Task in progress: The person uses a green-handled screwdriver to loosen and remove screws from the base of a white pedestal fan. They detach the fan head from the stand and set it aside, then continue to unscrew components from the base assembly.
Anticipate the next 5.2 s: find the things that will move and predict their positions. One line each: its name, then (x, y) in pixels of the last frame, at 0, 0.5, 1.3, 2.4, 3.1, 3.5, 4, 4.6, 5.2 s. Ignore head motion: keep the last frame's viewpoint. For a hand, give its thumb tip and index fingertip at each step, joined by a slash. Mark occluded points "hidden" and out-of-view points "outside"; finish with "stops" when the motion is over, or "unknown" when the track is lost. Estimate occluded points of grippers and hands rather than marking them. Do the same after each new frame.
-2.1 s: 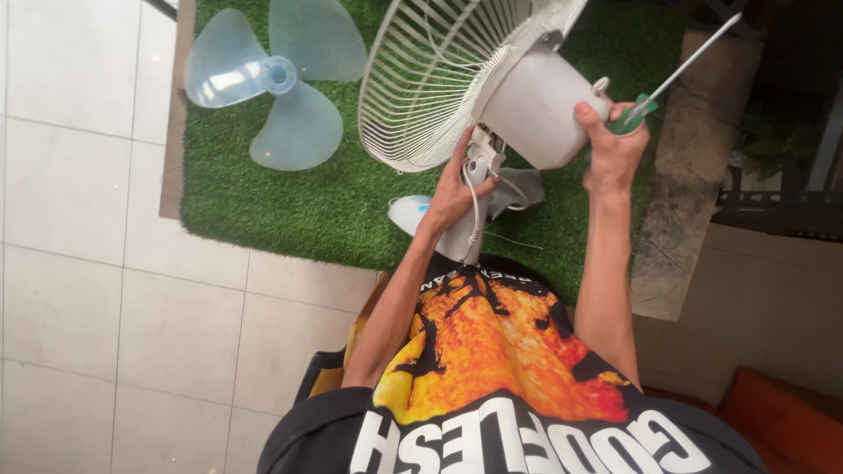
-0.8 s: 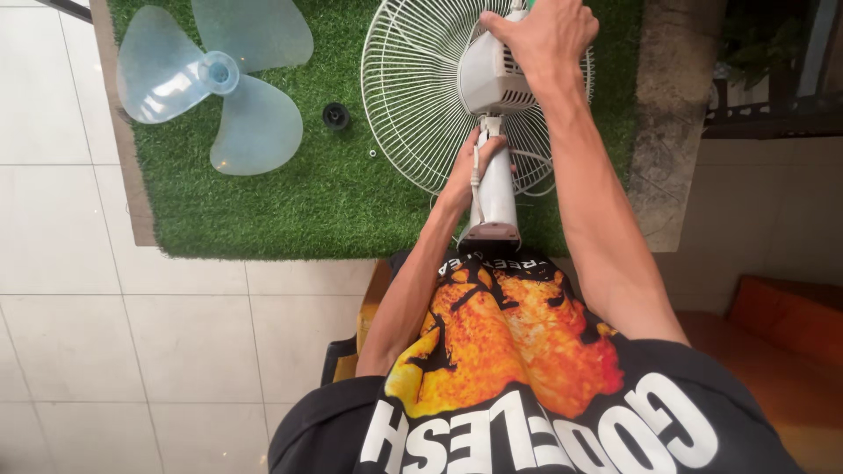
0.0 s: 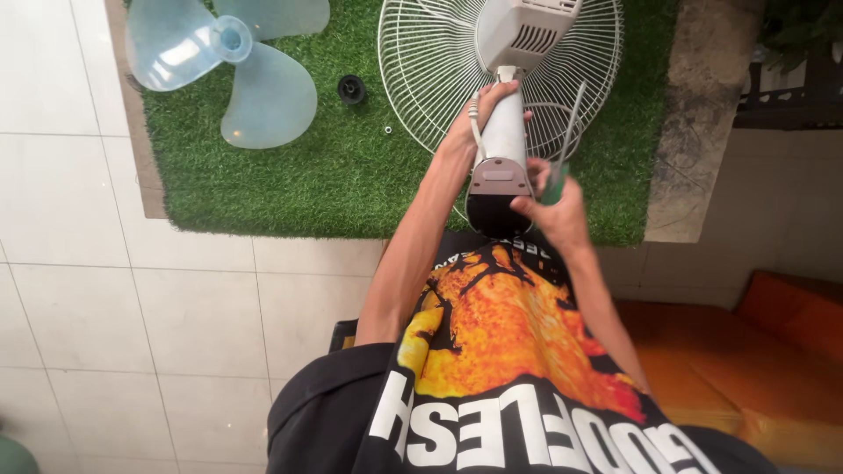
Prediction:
white fan with wire grille: (504, 86) (511, 94) (519, 82) (526, 92) (521, 98) (535, 113) stops
green-handled screwdriver: (562, 158) (591, 168) (614, 131) (607, 135) (641, 134) (677, 137) (631, 120) (628, 119) (617, 126)
left hand: (513, 82)/(509, 86) (506, 73)/(522, 76) (479, 116)/(487, 124) (514, 147)/(518, 138) (516, 155)/(520, 146) (512, 137)/(494, 100) (574, 53)/(608, 34) (551, 72)/(598, 55) (569, 123)/(625, 84)
right hand: (512, 197)/(534, 177) (531, 172)/(555, 187) (573, 137)/(578, 147) (578, 150)/(581, 158) (662, 166)/(689, 147) (717, 140)/(734, 125) (650, 113)/(677, 111) (617, 122)/(657, 111) (604, 137)/(643, 98)

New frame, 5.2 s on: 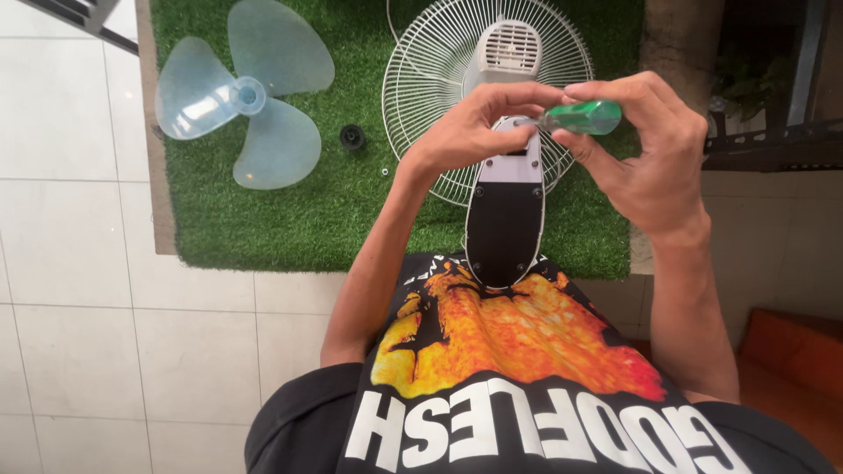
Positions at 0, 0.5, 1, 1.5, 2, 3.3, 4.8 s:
green-handled screwdriver: (561, 118) (566, 113) (570, 110) (570, 107) (572, 113) (575, 102) (565, 99)
left hand: (530, 134)/(572, 98) (553, 141)/(568, 97) (560, 136)/(571, 95) (563, 134)/(567, 89) (559, 136)/(576, 89) (564, 131)/(580, 90) (569, 122)/(589, 70)
right hand: (552, 130)/(577, 92) (557, 121)/(582, 64) (556, 118)/(584, 71) (550, 115)/(581, 80) (564, 124)/(597, 74) (571, 118)/(618, 57) (580, 105)/(598, 77)

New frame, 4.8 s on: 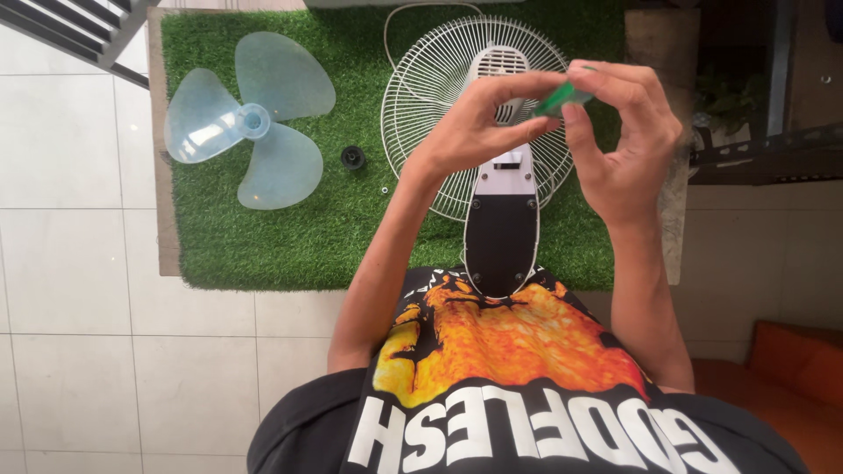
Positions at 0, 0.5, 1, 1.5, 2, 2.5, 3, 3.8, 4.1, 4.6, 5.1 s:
green-handled screwdriver: (551, 104) (558, 98) (565, 95) (560, 98) (559, 98) (569, 93) (544, 103) (559, 130) (545, 150) (537, 152) (531, 163)
small metal screw: hidden hidden hidden hidden hidden (507, 134) (377, 181) hidden hidden hidden hidden
left hand: (557, 128)/(573, 80) (560, 127)/(574, 76) (555, 122)/(569, 76) (558, 127)/(570, 77) (517, 138)/(531, 107) (512, 132)/(509, 122) (390, 172)/(385, 170) (382, 185)/(376, 177) (442, 170)/(445, 158) (484, 176)/(488, 156) (486, 178)/(490, 154)
right hand: (565, 108)/(580, 83) (567, 105)/(601, 77) (569, 96)/(616, 51) (562, 102)/(591, 63) (572, 93)/(598, 59) (594, 89)/(618, 61) (578, 101)/(603, 63) (595, 132)/(610, 97) (573, 154)/(606, 129) (562, 157)/(591, 136) (542, 177)/(585, 158)

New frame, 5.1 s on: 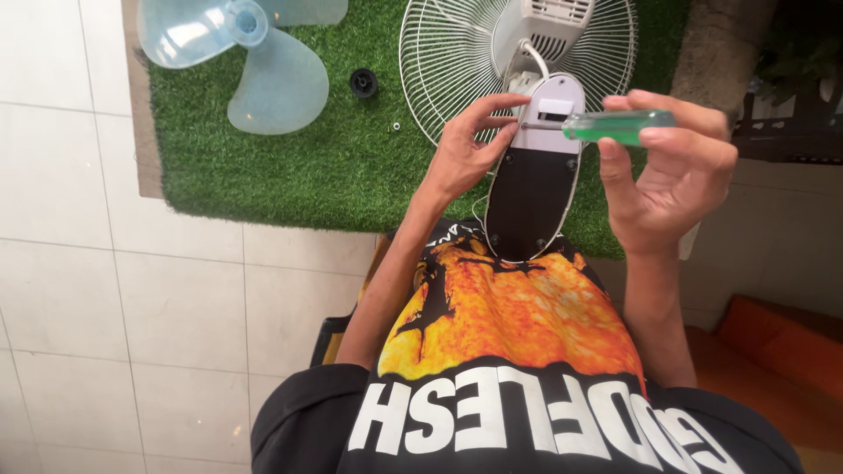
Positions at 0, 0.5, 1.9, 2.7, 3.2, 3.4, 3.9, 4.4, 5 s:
green-handled screwdriver: (590, 126) (575, 128) (566, 132) (558, 132) (544, 129) (547, 128) (544, 129) (544, 128) (543, 119)
small metal screw: (523, 125) (520, 128) (516, 130) (506, 126) (507, 127) (507, 127) (509, 128) (507, 124) (512, 121)
left hand: (516, 129)/(525, 100) (541, 138)/(570, 101) (534, 149)/(570, 106) (544, 152)/(561, 109) (531, 142)/(544, 103) (532, 142)/(539, 109) (487, 117)/(492, 92) (490, 110)/(505, 109) (494, 109)/(508, 108)
right hand: (601, 146)/(662, 130) (584, 144)/(613, 98) (558, 147)/(604, 80) (560, 147)/(594, 95) (545, 157)/(570, 102) (530, 143)/(564, 93) (544, 149)/(563, 114) (550, 141)/(567, 111) (533, 128)/(561, 100)

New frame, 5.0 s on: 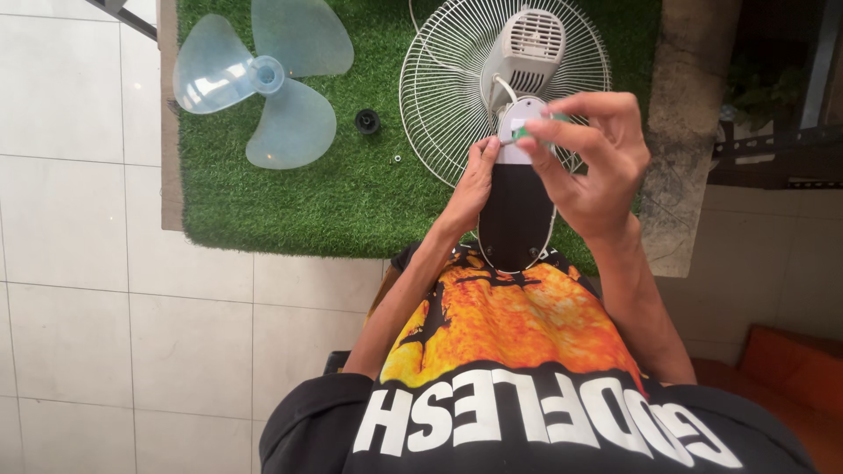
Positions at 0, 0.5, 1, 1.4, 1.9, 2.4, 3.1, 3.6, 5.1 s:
white fan with wire grille: (512, 113) (513, 117) (517, 113) (518, 115) (530, 126) stops
green-handled screwdriver: (524, 133) (533, 131) (544, 133) (544, 135) (553, 129) (568, 128) (564, 117) stops
left hand: (489, 141)/(503, 142) (492, 140)/(502, 143) (493, 135)/(503, 141) (494, 143)/(502, 145) (544, 150)/(558, 100) (567, 147)/(573, 95) (553, 142)/(564, 89) (553, 146)/(569, 93) (555, 145)/(556, 96)
right hand: (517, 141)/(537, 115) (527, 122)/(553, 89) (548, 133)/(576, 97) (534, 138)/(586, 93) (551, 148)/(572, 99) (568, 136)/(590, 91) (567, 122)/(583, 82) (569, 120)/(584, 81) (561, 132)/(578, 90)

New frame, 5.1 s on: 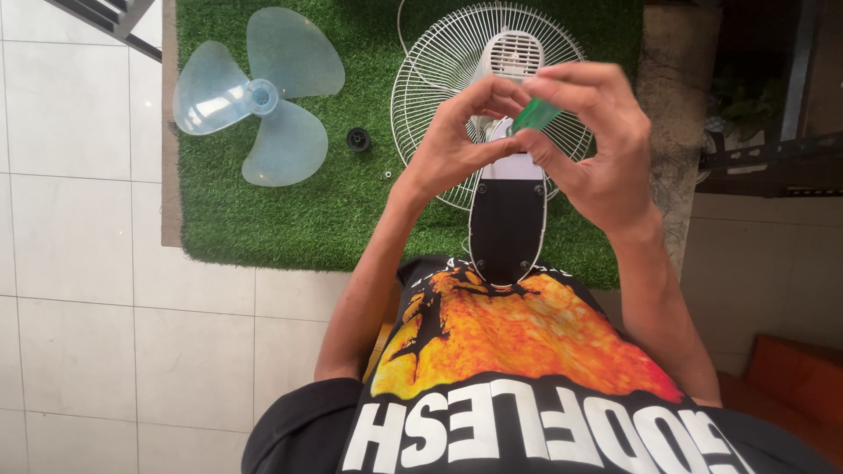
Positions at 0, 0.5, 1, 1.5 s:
left hand: (529, 148)/(528, 101) (530, 150)/(528, 100) (492, 165)/(491, 151) (498, 158)/(493, 146)
right hand: (527, 133)/(539, 91) (517, 127)/(540, 80) (536, 115)/(546, 81) (563, 108)/(578, 69)

